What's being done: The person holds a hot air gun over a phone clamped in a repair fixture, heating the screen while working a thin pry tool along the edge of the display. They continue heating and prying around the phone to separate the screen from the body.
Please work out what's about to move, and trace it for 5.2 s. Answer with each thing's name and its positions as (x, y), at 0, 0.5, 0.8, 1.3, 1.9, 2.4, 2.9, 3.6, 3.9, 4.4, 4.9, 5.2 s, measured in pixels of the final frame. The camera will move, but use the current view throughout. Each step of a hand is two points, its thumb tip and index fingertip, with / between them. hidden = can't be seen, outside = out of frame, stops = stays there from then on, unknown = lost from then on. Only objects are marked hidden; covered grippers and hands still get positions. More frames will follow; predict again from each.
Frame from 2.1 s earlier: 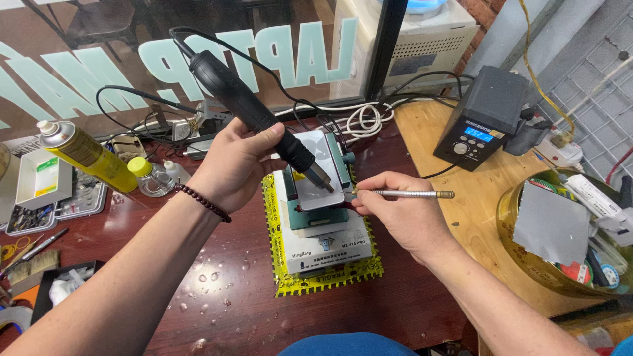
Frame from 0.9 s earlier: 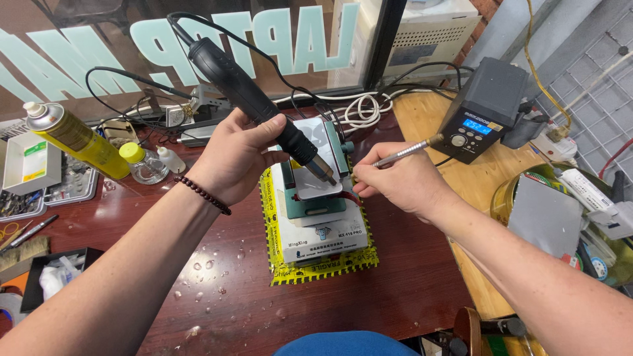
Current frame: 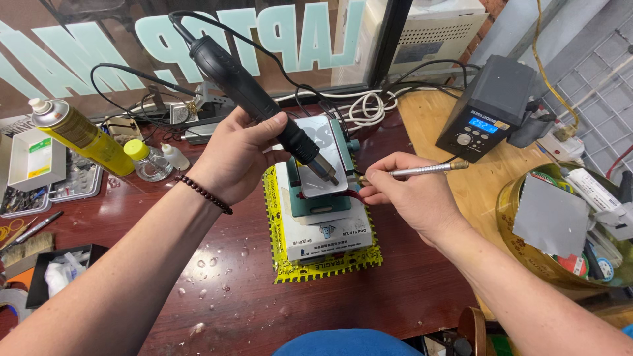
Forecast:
black hot air gun: (258, 104) (262, 99) (263, 97) (267, 95) (270, 96) (266, 94) (261, 92) (262, 93) (261, 95) (256, 100) stops
thin metal pry tool: (412, 171) (407, 175) (396, 183) (391, 182) (393, 179) (383, 190) (395, 189) (408, 173) (404, 158) (402, 149) (391, 153) (392, 151)
left hand: (280, 117)/(277, 115) (285, 112)/(281, 109) (287, 111)/(283, 107) (291, 112)/(288, 107) (294, 114)/(290, 108) (291, 112)/(285, 106) (286, 109)/(283, 104) (286, 109)/(282, 104) (286, 111)/(282, 107) (279, 114)/(277, 110) stops
right hand: (370, 174)/(368, 177) (365, 175)/(365, 181) (359, 181)/(362, 186) (358, 179)/(367, 183) (357, 182)/(362, 186) (353, 182)/(362, 186) (356, 186)/(357, 181) (369, 178)/(364, 176) (367, 171)/(363, 172) (365, 167)/(365, 170) (354, 172)/(360, 176) (355, 174)/(358, 176)

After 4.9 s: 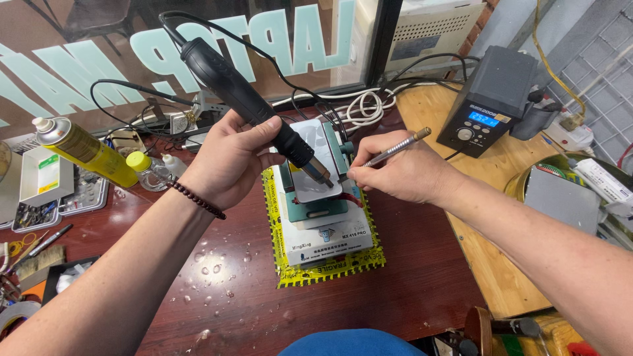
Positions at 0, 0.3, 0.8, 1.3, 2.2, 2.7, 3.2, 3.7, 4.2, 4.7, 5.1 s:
black hot air gun: (252, 108) (254, 109) (251, 103) (251, 103) (252, 101) (253, 103) (241, 101) (233, 106) (253, 101) (274, 95) (283, 92)
thin metal pry tool: (388, 153) (389, 151) (392, 180) (398, 157) (402, 159) (392, 147) (399, 154) (393, 167) (403, 179) stops
left hand: (275, 120)/(270, 116) (276, 121)/(272, 115) (273, 116)/(268, 111) (276, 117)/(272, 112) (277, 114)/(276, 110) (275, 116)/(272, 112) (264, 115)/(261, 112) (252, 118)/(251, 116) (277, 116)/(274, 110) (295, 112)/(297, 103) (304, 110)/(304, 103)
right hand: (352, 174)/(358, 178) (353, 176)/(356, 178) (353, 181)/(361, 190) (358, 164)/(365, 175) (362, 166)/(366, 174) (352, 165)/(358, 174) (358, 167)/(358, 169) (355, 177)/(355, 179) (363, 178)/(361, 178) stops

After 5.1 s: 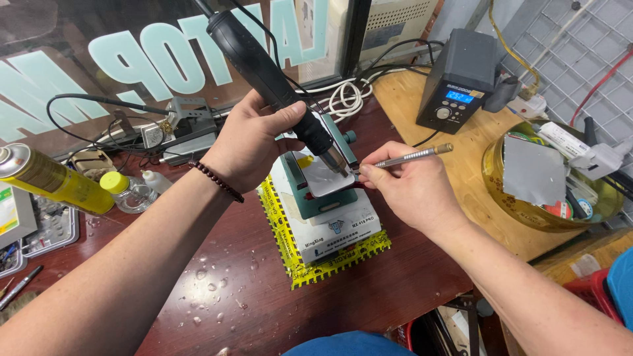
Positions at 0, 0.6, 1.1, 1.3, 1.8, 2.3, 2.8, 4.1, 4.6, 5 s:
black hot air gun: (275, 89) (262, 93) (257, 97) (266, 88) (284, 89) (266, 88) (265, 89) (264, 90) (287, 89) (288, 85)
thin metal pry tool: (403, 159) (390, 147) (412, 165) (413, 170) (407, 173) (425, 167) (420, 172) (409, 164) stops
left hand: (300, 106)/(296, 98) (289, 107)/(282, 102) (282, 112)/(280, 106) (290, 106)/(289, 98) (306, 105)/(308, 92) (289, 102)/(289, 95) (288, 105)/(288, 99) (288, 107)/(287, 98) (310, 108)/(306, 95) (311, 107)/(310, 92)
right hand: (366, 169)/(366, 170) (355, 162)/(353, 164) (376, 166)/(373, 164) (377, 170)/(374, 168) (369, 173)/(371, 170) (389, 165)/(384, 167) (385, 166)/(379, 170) (372, 166)/(373, 170) (369, 168)/(370, 171) (367, 169)/(367, 171)

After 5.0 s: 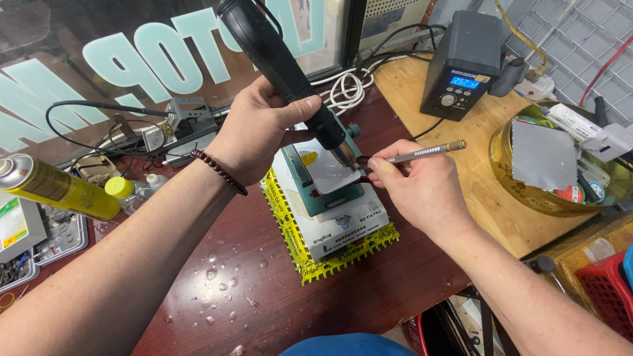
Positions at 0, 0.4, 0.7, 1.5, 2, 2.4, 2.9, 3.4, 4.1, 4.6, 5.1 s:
black hot air gun: (288, 80) (306, 72) (318, 70) (311, 71) (292, 68) (255, 61) (284, 71) (297, 72) (299, 71) (296, 65) (286, 71)
thin metal pry tool: (412, 155) (414, 150) (416, 155) (416, 162) (425, 162) (439, 162) (417, 162) (409, 160) (402, 175) (416, 168) (422, 162)
left hand: (313, 102)/(311, 86) (330, 99)/(325, 79) (339, 99)/(334, 77) (335, 98)/(330, 74) (315, 96)/(311, 78) (281, 82)/(280, 70) (312, 97)/(307, 82) (324, 97)/(321, 80) (329, 99)/(325, 78) (324, 95)/(320, 77) (314, 100)/(310, 80)
right hand: (372, 162)/(372, 164) (375, 158)/(375, 162) (376, 162)/(373, 165) (375, 160)/(373, 164) (393, 157)/(388, 156) (428, 155)/(413, 159) (399, 154)/(385, 161) (384, 156)/(377, 163) (374, 165)/(374, 173) (391, 156)/(382, 167) (408, 150)/(393, 159)

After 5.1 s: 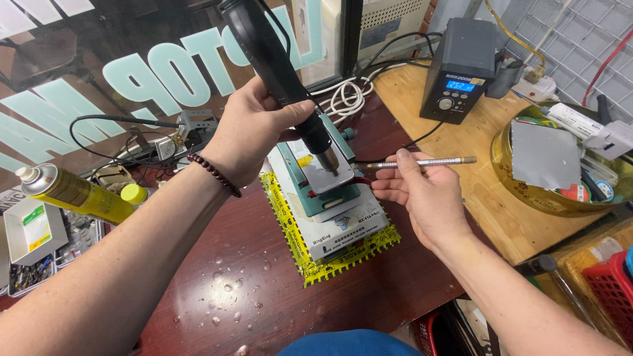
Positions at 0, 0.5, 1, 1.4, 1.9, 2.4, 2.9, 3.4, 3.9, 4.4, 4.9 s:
black hot air gun: (282, 81) (270, 88) (265, 86) (251, 107) (266, 101) (270, 95) (273, 96) (260, 98) (265, 100) (267, 97) (252, 102)
thin metal pry tool: (417, 163) (416, 162) (403, 139) (374, 135) (374, 133) (360, 125) (369, 123) (423, 106) (380, 131) (370, 126) (398, 122)
left hand: (308, 106)/(305, 89) (294, 107)/(292, 91) (287, 98)/(279, 84) (273, 115)/(258, 103) (287, 112)/(273, 89) (291, 107)/(279, 87) (296, 108)/(283, 85) (278, 106)/(266, 84) (286, 110)/(271, 85) (288, 111)/(274, 87) (272, 111)/(255, 90)
right hand: (403, 152)/(389, 162) (405, 152)/(393, 161) (394, 129)/(393, 141) (366, 129)/(365, 137) (365, 126)/(364, 135) (350, 125)/(348, 132) (355, 126)/(352, 132) (418, 107)/(415, 106) (372, 132)/(372, 130) (361, 131)/(362, 130) (386, 122)/(385, 123)

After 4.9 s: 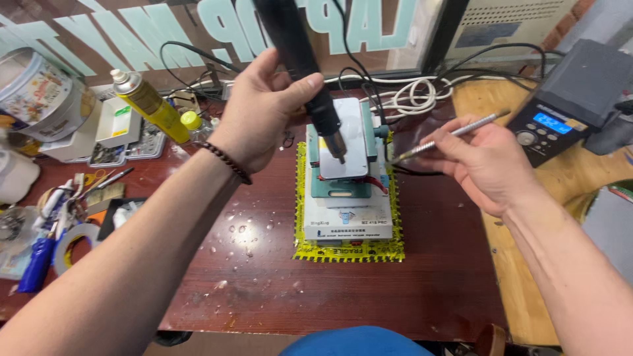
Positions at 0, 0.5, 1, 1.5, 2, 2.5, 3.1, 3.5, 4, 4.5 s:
black hot air gun: (302, 67) (315, 68) (319, 67) (320, 68) (320, 68) (323, 68) (316, 69) (300, 69) (302, 69) (306, 69)
thin metal pry tool: (450, 136) (427, 136) (425, 138) (422, 136) (420, 139) (419, 143) (422, 145) (430, 148) (425, 148) (424, 148)
left hand: (316, 82)/(311, 56) (330, 85)/(328, 57) (334, 85)/(330, 56) (334, 86)/(331, 60) (334, 90)/(329, 63) (335, 87)/(333, 61) (331, 87)/(329, 58) (317, 91)/(313, 70) (319, 91)/(315, 72) (324, 90)/(321, 66)
right hand: (436, 132)/(436, 133) (414, 135)/(417, 135) (415, 135)/(415, 135) (410, 135)/(412, 137) (410, 136)/(410, 136) (410, 136)/(410, 138) (413, 141)/(414, 141) stops

